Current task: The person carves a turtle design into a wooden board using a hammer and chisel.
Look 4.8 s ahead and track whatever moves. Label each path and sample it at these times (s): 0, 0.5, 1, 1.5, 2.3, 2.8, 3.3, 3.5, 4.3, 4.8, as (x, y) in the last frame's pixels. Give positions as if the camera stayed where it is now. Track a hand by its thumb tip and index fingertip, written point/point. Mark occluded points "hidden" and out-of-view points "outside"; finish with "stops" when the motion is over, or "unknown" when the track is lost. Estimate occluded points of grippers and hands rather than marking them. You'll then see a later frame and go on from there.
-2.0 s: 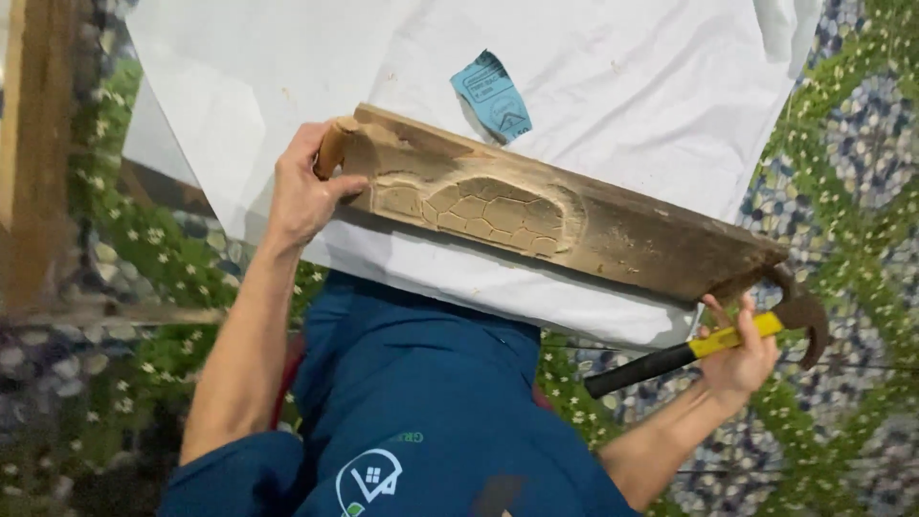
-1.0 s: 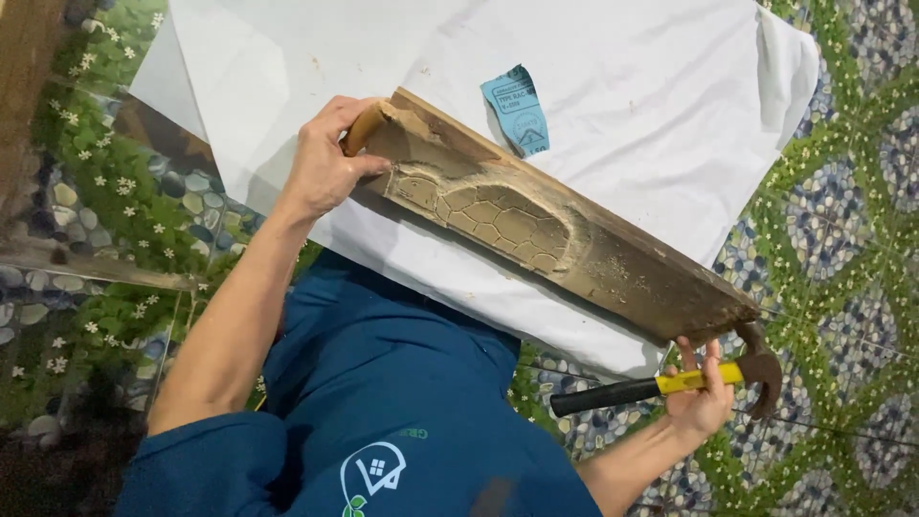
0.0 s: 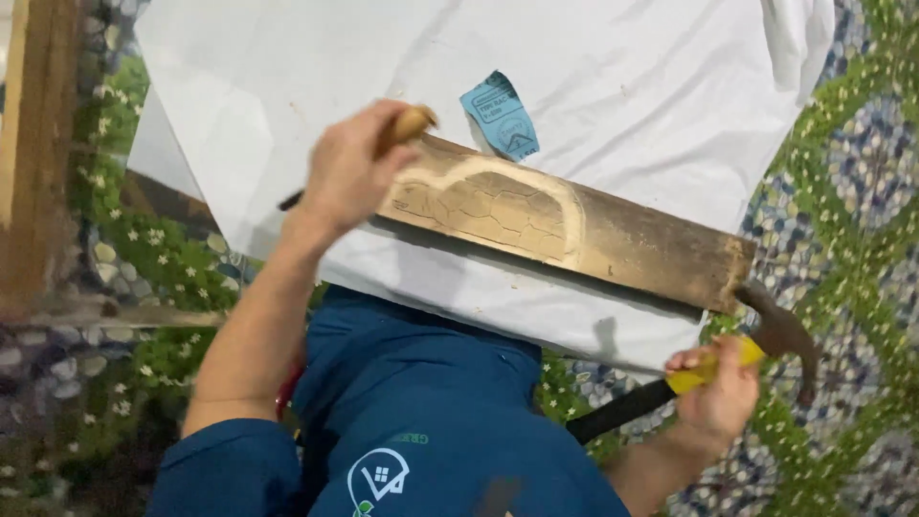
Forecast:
claw hammer with yellow and black handle: (704, 373) (602, 337) (619, 341) (616, 342) (617, 329) (622, 330) (664, 330) (681, 288) (675, 215) (679, 222)
chisel with wooden handle: (359, 155) (491, 298) (438, 297) (454, 325) (563, 336) (558, 334) (580, 185) (585, 169) (577, 173) (564, 173)
left hand: (416, 149)/(422, 114) (530, 320)/(537, 293) (463, 298)/(443, 231) (481, 327)/(501, 285) (601, 375)/(625, 343) (592, 375)/(617, 344) (637, 205)/(637, 176) (640, 178)/(637, 152) (624, 174)/(617, 152) (615, 169)/(604, 150)
right hand: (729, 339)/(722, 340) (597, 318)/(588, 325) (618, 327)/(608, 333) (615, 329)/(604, 335) (620, 326)/(608, 318) (619, 341)/(612, 340) (661, 319)/(652, 298) (682, 276)/(677, 257) (677, 206)/(666, 184) (675, 215)/(664, 197)

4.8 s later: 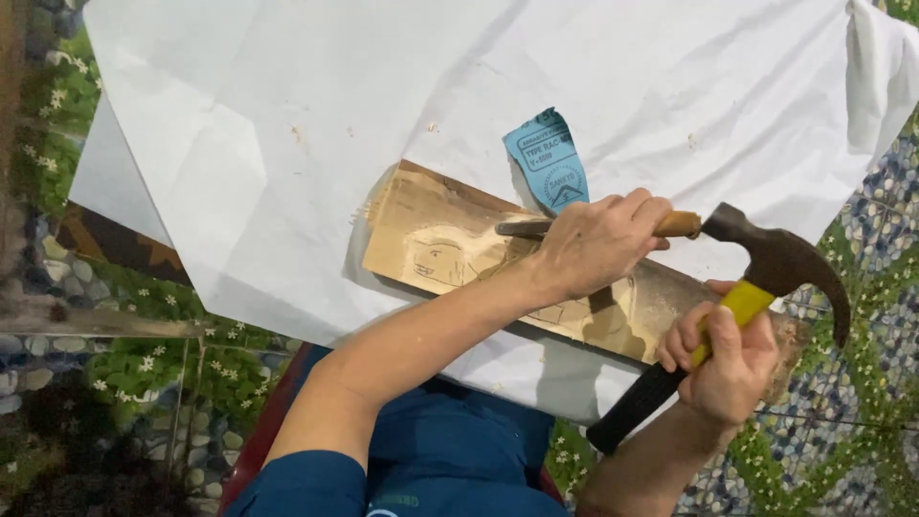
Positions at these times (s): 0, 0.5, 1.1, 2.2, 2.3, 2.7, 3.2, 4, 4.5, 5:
claw hammer with yellow and black handle: (725, 319) (745, 317) (730, 311) (731, 325) (714, 315) (712, 300) (694, 296) (677, 346) (674, 358) (661, 347)
chisel with wooden handle: (600, 227) (606, 222) (600, 222) (590, 219) (589, 217) (586, 212) (572, 216) (572, 233) (565, 230) (558, 226)
left hand: (663, 237)/(656, 213) (668, 233)/(666, 200) (668, 228)/(658, 204) (653, 219)/(644, 202) (650, 212)/(645, 200) (633, 206)/(641, 191) (623, 203)/(630, 194) (622, 244)/(631, 237) (613, 250)/(631, 241) (607, 247)/(615, 238)
right hand: (722, 307)/(714, 285) (747, 304)/(741, 282) (726, 299)/(722, 280) (745, 311)/(724, 295) (722, 302)/(704, 281) (720, 284)/(702, 267) (697, 281)/(680, 265) (688, 332)/(676, 310) (688, 344)/(677, 323) (664, 335)/(654, 316)

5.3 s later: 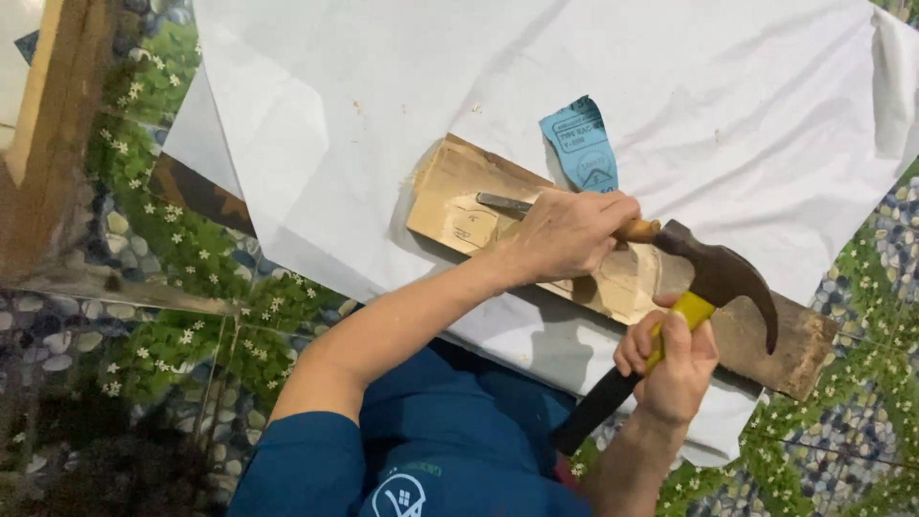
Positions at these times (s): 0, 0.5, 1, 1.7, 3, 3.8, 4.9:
claw hammer with yellow and black handle: (672, 327) (681, 328) (672, 316) (668, 302) (677, 314) (659, 310) (656, 305)
chisel with wooden handle: (569, 215) (570, 213) (565, 209) (555, 204) (565, 204) (556, 201) (546, 199)
left hand: (613, 240)/(627, 219) (626, 238)/(628, 214) (614, 233)/(624, 208) (608, 226)/(611, 201) (617, 228)/(621, 205) (609, 222)/(613, 200) (598, 220)/(600, 198)
right hand: (679, 314)/(661, 298) (700, 310)/(667, 310) (681, 300)/(663, 290) (675, 280)/(655, 270) (689, 294)/(669, 285) (668, 292)/(649, 285) (666, 285)/(645, 277)

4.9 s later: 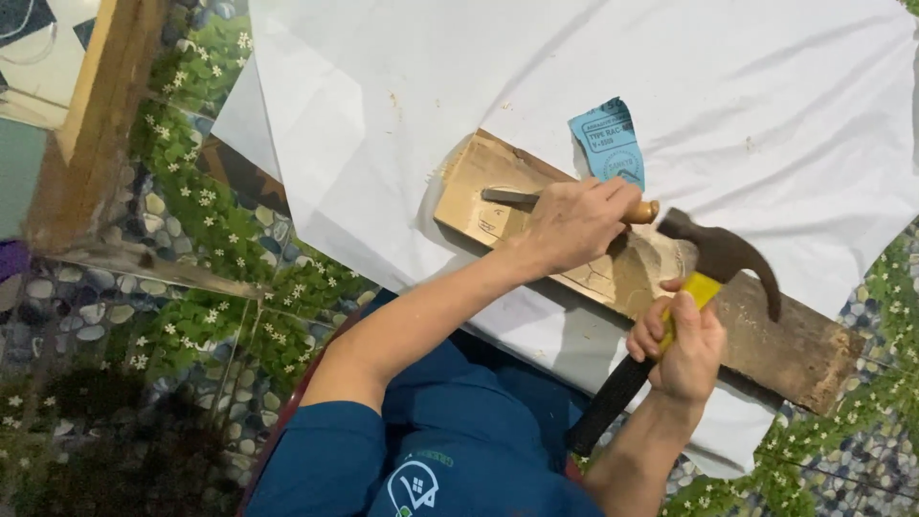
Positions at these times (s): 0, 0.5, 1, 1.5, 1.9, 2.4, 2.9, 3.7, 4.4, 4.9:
claw hammer with yellow and black handle: (678, 312) (694, 332) (706, 351) (686, 346) (686, 353) (701, 372) (676, 359) (692, 371) (660, 367) (672, 375)
chisel with wooden handle: (570, 203) (591, 211) (603, 224) (590, 212) (592, 220) (602, 230) (587, 215) (595, 225) (577, 221) (568, 225)
left hand: (621, 225)/(623, 203) (638, 236)/(644, 219) (646, 255)/(662, 236) (632, 234)/(651, 220) (636, 252)/(652, 234) (647, 265)/(656, 252) (630, 244)/(649, 229) (648, 260)/(664, 253) (622, 261)/(649, 233) (621, 272)/(649, 250)
right hand: (688, 292)/(667, 283) (703, 314)/(691, 301) (714, 334)/(706, 330) (690, 333)/(681, 320) (691, 339)/(680, 323) (708, 355)/(697, 344) (676, 344)/(666, 333) (697, 354)/(685, 345) (666, 350)/(650, 340) (680, 356)/(660, 343)

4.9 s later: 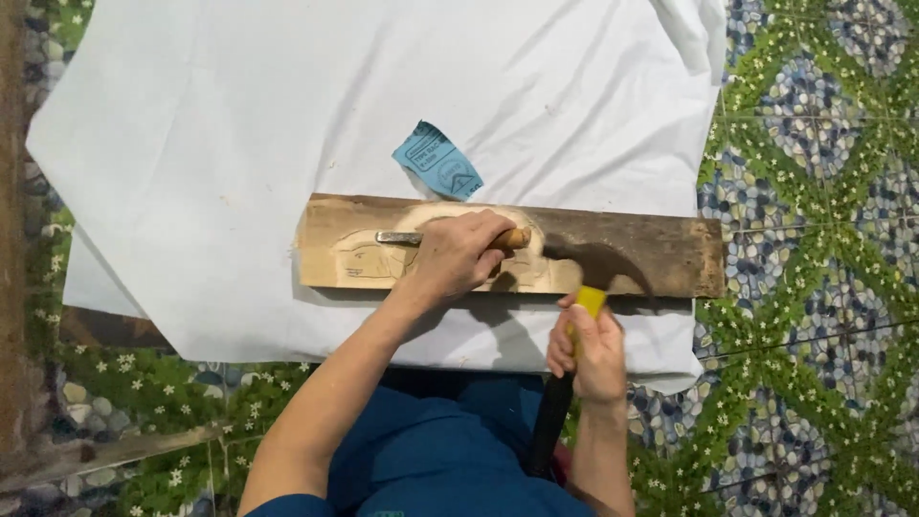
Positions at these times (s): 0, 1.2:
claw hammer with yellow and black handle: (582, 323) (625, 230)
chisel with wooden handle: (452, 238) (402, 214)
left hand: (502, 256)/(510, 228) (302, 434)/(294, 430)
right hand: (579, 304)/(560, 301) (585, 205)/(599, 193)

